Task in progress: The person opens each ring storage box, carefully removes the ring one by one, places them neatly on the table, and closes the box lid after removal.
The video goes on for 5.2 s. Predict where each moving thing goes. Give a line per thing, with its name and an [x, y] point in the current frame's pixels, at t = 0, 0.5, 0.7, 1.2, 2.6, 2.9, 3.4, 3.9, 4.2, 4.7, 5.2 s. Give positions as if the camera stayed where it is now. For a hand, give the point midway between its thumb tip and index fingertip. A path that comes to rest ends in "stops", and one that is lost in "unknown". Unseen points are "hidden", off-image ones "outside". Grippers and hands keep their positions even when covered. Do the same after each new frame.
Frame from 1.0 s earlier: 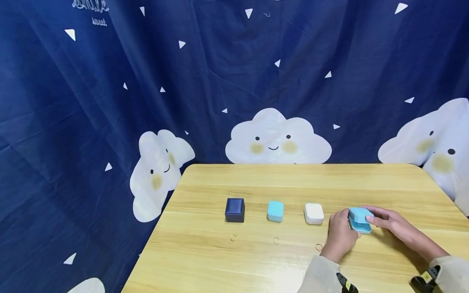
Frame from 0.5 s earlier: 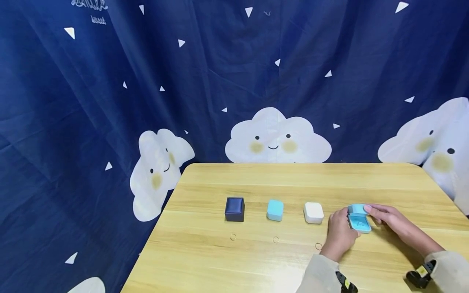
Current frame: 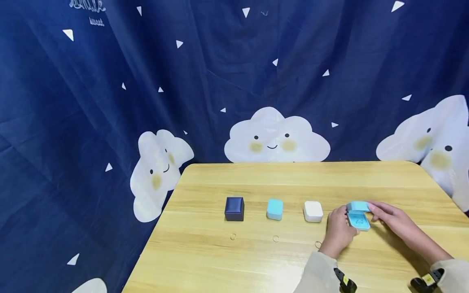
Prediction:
thin metal ring: [359, 222] [359, 222] [359, 222] [359, 222] [363, 222] [363, 230] [363, 245] stops
right hand: [371, 206] [369, 220] [365, 221] [362, 221] [364, 223] [368, 230] [367, 243] [366, 246] [366, 246] [365, 238] [366, 213]

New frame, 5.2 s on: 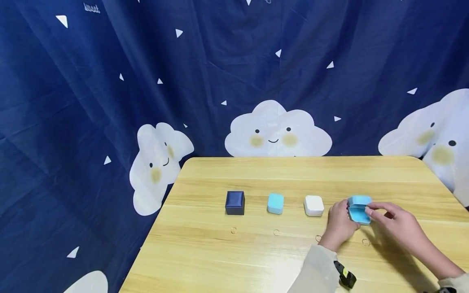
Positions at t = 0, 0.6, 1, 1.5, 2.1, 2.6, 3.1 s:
right hand: [368, 209] [368, 196] [365, 198] [364, 199] [363, 200] [366, 203] [365, 208]

